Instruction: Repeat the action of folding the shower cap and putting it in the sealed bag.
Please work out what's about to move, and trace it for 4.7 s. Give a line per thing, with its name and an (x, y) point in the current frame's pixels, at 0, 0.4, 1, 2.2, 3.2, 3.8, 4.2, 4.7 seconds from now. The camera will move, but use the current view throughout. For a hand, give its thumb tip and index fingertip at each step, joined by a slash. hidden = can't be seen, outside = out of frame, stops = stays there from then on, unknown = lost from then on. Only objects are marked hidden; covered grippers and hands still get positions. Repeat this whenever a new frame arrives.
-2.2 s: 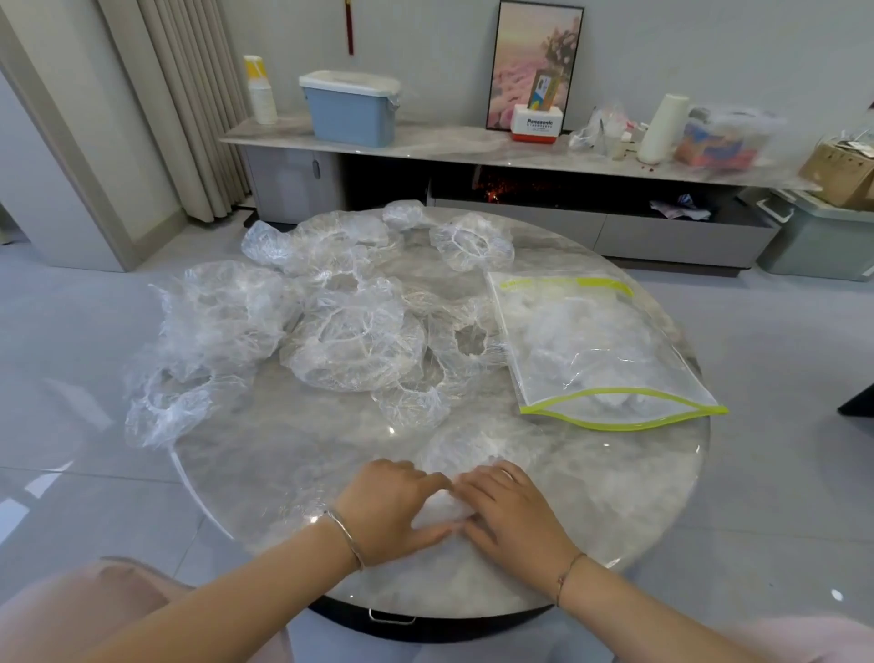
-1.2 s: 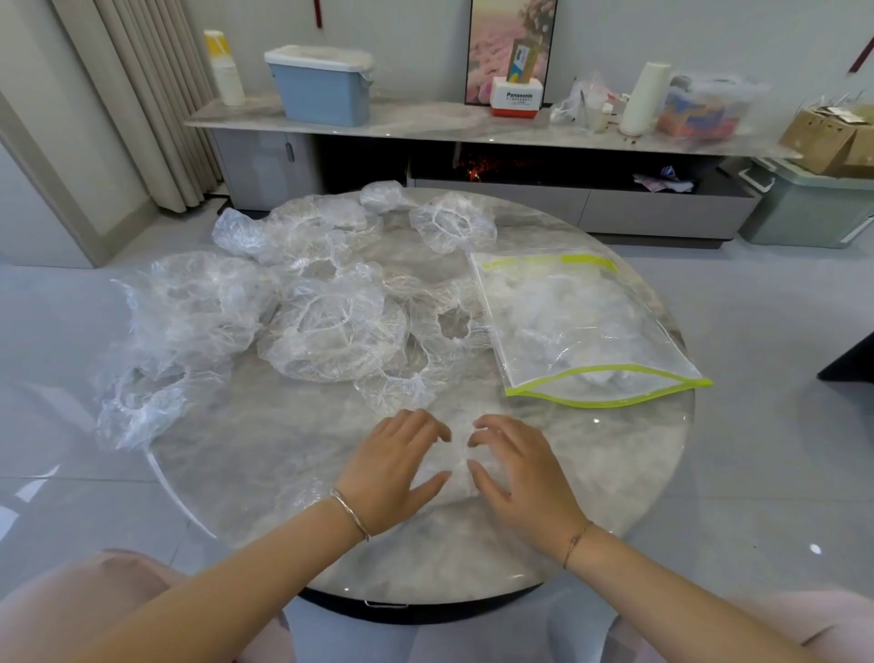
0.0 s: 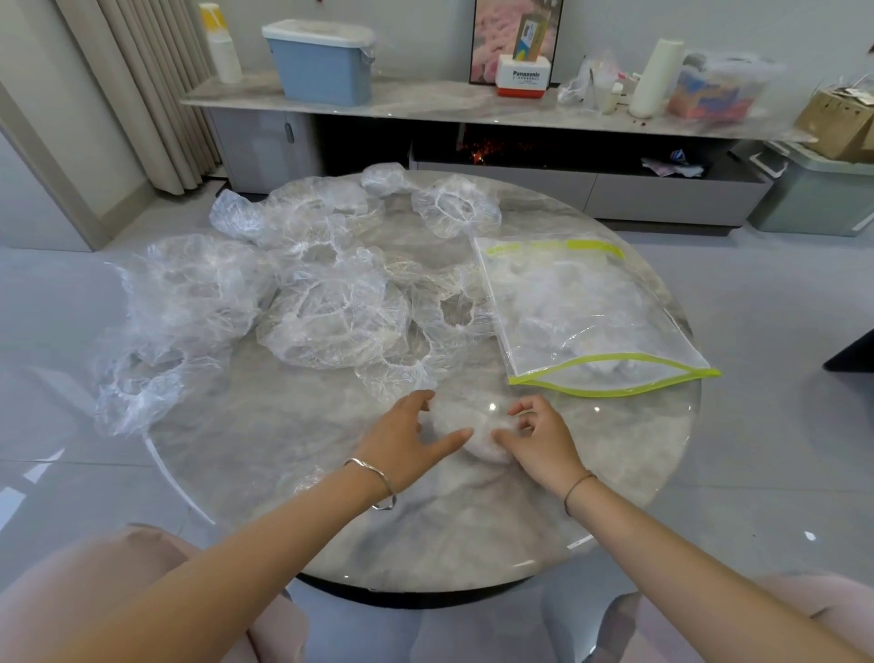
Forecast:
clear plastic shower cap: (478, 428) (511, 403) (603, 394) (575, 312) hidden hidden hidden hidden
clear plastic shower cap: (403, 369) (403, 369) (403, 369) (403, 369) (443, 426) (441, 443) (435, 449) (454, 454)
clear zip bag with green trim: (584, 317) (584, 317) (592, 307) (588, 297) (585, 307) stops
left hand: (469, 427)/(438, 386) (498, 386)/(491, 400) (550, 378)/(563, 379) (551, 387)/(566, 372) (403, 451)/(407, 450) (385, 437)/(382, 439) (428, 490)/(426, 426) (443, 504)/(445, 448)
right hand: (491, 434)/(509, 415) (520, 412)/(514, 400) (609, 399)/(602, 375) (597, 405)/(569, 368) (460, 460)/(464, 451) (487, 422)/(502, 436) (454, 453)/(449, 434) (468, 470)/(452, 471)

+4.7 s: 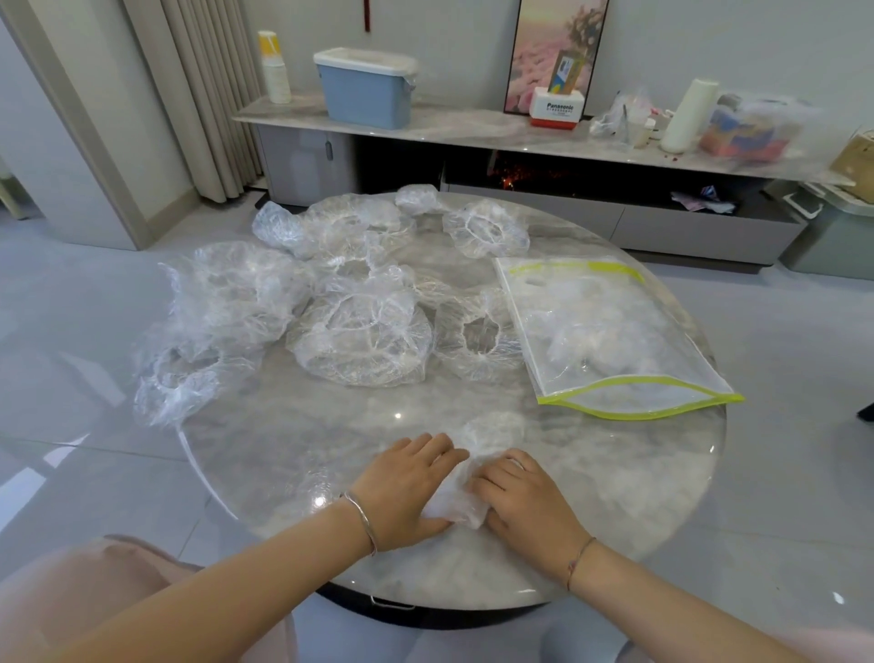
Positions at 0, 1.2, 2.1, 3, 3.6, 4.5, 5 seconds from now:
clear plastic shower cap: (471, 472) (466, 448) (470, 463) (594, 403) (654, 414) (623, 391) hidden
clear plastic shower cap: (478, 334) (478, 334) (478, 334) (478, 334) (478, 334) (478, 334) (480, 387)
left hand: (458, 521)/(463, 464) (449, 452)/(447, 420) (453, 442)/(442, 436) (573, 395)/(556, 389) (610, 396)/(604, 360) (604, 376)/(582, 349) (462, 482)/(471, 432)
right hand: (484, 488)/(468, 488) (479, 494)/(474, 455) (488, 464)/(498, 451) (602, 404)/(604, 404) (650, 413)/(668, 420) (633, 401)/(635, 386) (543, 454)/(532, 424)

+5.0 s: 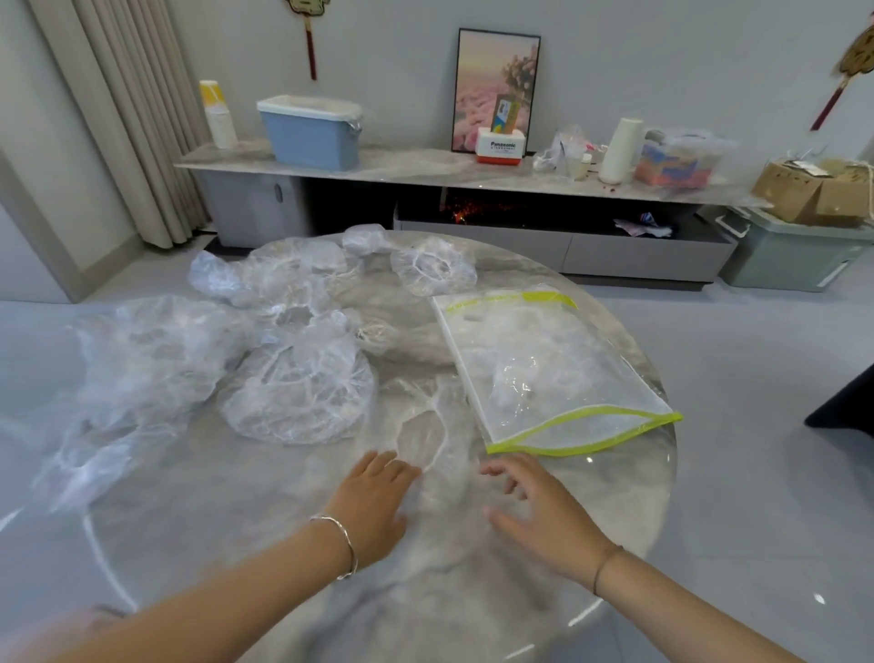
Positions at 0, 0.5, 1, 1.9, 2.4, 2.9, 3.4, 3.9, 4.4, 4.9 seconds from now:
clear plastic shower cap: (423, 437) (402, 505) (408, 517) (399, 525) (413, 539) (411, 504) (404, 498) (398, 515) (411, 525) (425, 506)
left hand: (406, 548)/(416, 488) (368, 602)/(381, 516) (357, 504)/(342, 499) (371, 562)/(388, 487) (392, 539)/(406, 512) (395, 542)/(375, 527) (378, 509)/(370, 473) (372, 533)/(388, 517) (384, 512)/(372, 522) (405, 521)/(410, 486)
right hand: (485, 511)/(474, 477) (423, 539)/(411, 550) (455, 499)/(467, 485) (415, 544)/(418, 486) (440, 559)/(408, 557) (438, 491)/(453, 523) (406, 528)/(403, 504) (424, 541)/(409, 515) (439, 518)/(439, 497) (436, 500)/(443, 486)

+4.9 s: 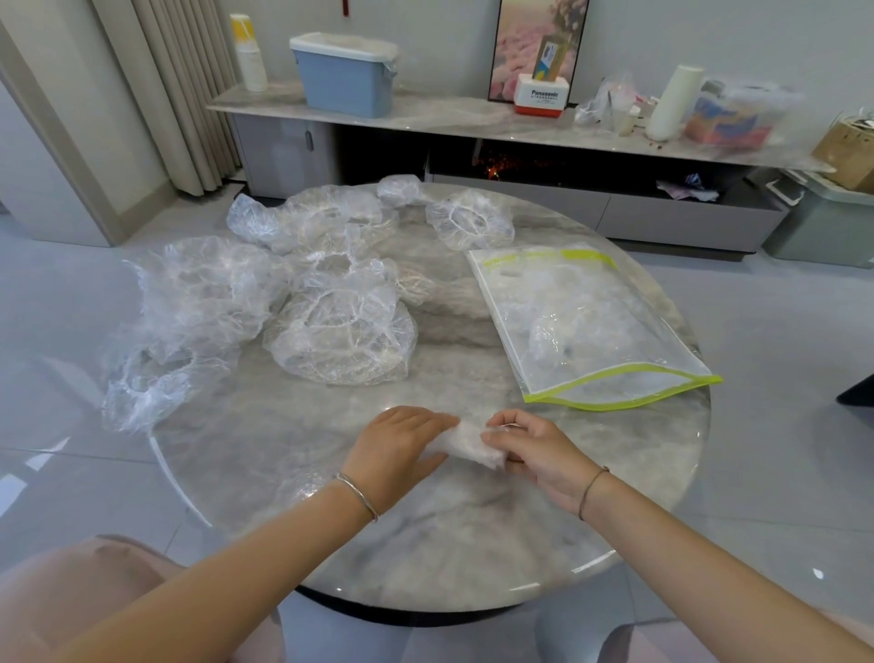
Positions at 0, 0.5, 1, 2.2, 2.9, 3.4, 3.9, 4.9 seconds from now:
clear plastic shower cap: (468, 443) (476, 424) (524, 415) (535, 322) hidden hidden hidden hidden
clear plastic shower cap: (341, 334) (341, 334) (341, 334) (341, 334) (345, 331) (375, 369) (358, 343) (452, 426)
clear zip bag with green trim: (584, 327) (584, 327) (584, 327) (587, 309) (577, 310) stops
left hand: (450, 455)/(454, 425) (457, 425)/(473, 402) (512, 397)/(518, 399) (511, 390)/(541, 364) (411, 375)/(376, 339) (386, 452)/(379, 401) (355, 392)/(351, 383) (435, 460)/(471, 440)
right hand: (480, 438)/(488, 426) (475, 423)/(487, 403) (531, 416)/(546, 389) (519, 385)/(510, 335) (556, 409)/(535, 369) (440, 453)/(434, 410) (408, 423)/(401, 390) (498, 430)/(484, 380)

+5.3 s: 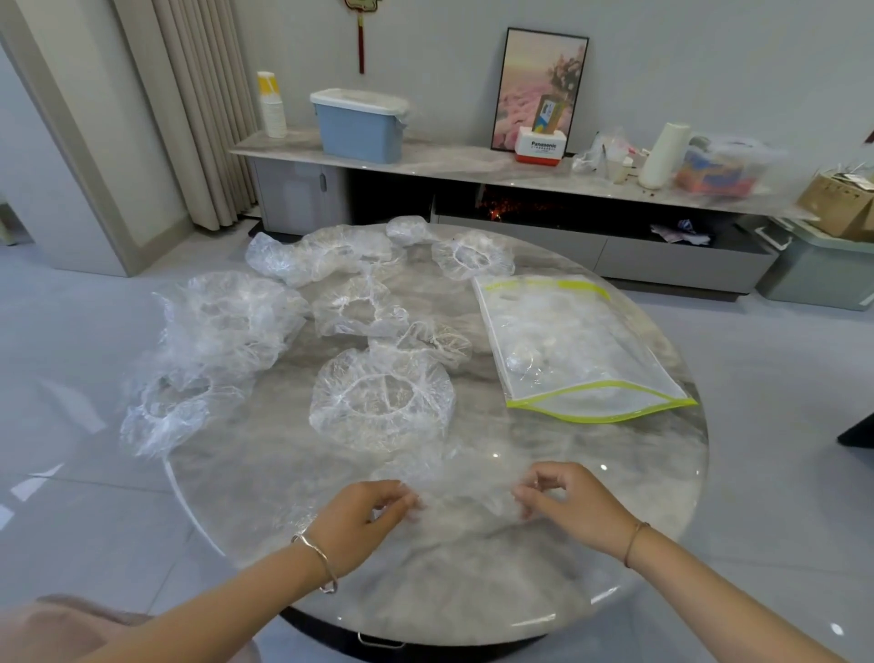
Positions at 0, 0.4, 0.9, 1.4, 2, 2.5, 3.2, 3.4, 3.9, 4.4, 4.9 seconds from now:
clear plastic shower cap: (464, 485) (446, 483) (437, 496) (458, 492) (492, 476) (505, 472) (504, 480) (502, 483) (494, 502) (488, 491) (512, 455)
left hand: (413, 495)/(425, 511) (388, 491)/(384, 457) (420, 536)/(414, 495) (441, 528)/(440, 469) (470, 511)/(457, 498) (472, 467)/(450, 470) (496, 514)/(500, 457) (499, 509)/(497, 457) (496, 518)/(489, 488) (495, 490)/(466, 496) (512, 462)/(508, 433)
right hand: (510, 490)/(524, 505) (503, 464)/(512, 448) (459, 527)/(450, 483) (455, 552)/(442, 509) (518, 485)/(512, 511) (534, 481)/(548, 468) (523, 522)/(517, 459) (496, 516)/(506, 454) (505, 499)/(500, 491) (485, 501)/(504, 491) (504, 459)/(512, 453)

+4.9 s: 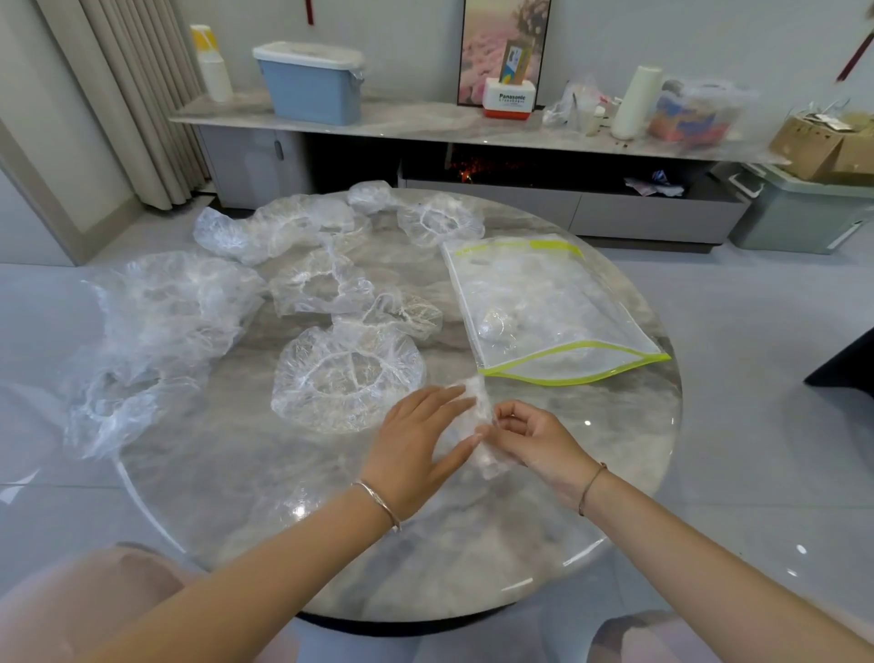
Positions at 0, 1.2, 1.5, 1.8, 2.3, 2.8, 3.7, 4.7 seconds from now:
clear plastic shower cap: (482, 427) (559, 369) (534, 327) (502, 308) hidden hidden hidden hidden
clear plastic shower cap: (348, 376) (348, 376) (348, 376) (348, 376) (351, 375) (363, 403) (444, 467) (436, 456)
left hand: (482, 434)/(479, 404) (524, 378)/(522, 326) (507, 353)/(516, 323) (505, 350)/(513, 319) (403, 426)/(356, 377) (374, 445)/(379, 424) (399, 462)/(402, 470) (402, 481)/(403, 436)
right hand: (476, 430)/(485, 423) (560, 411)/(557, 381) (515, 374)/(512, 342) (507, 362)/(503, 322) (499, 434)/(493, 385) (411, 462)/(396, 418) (495, 464)/(496, 475) (432, 492)/(427, 448)

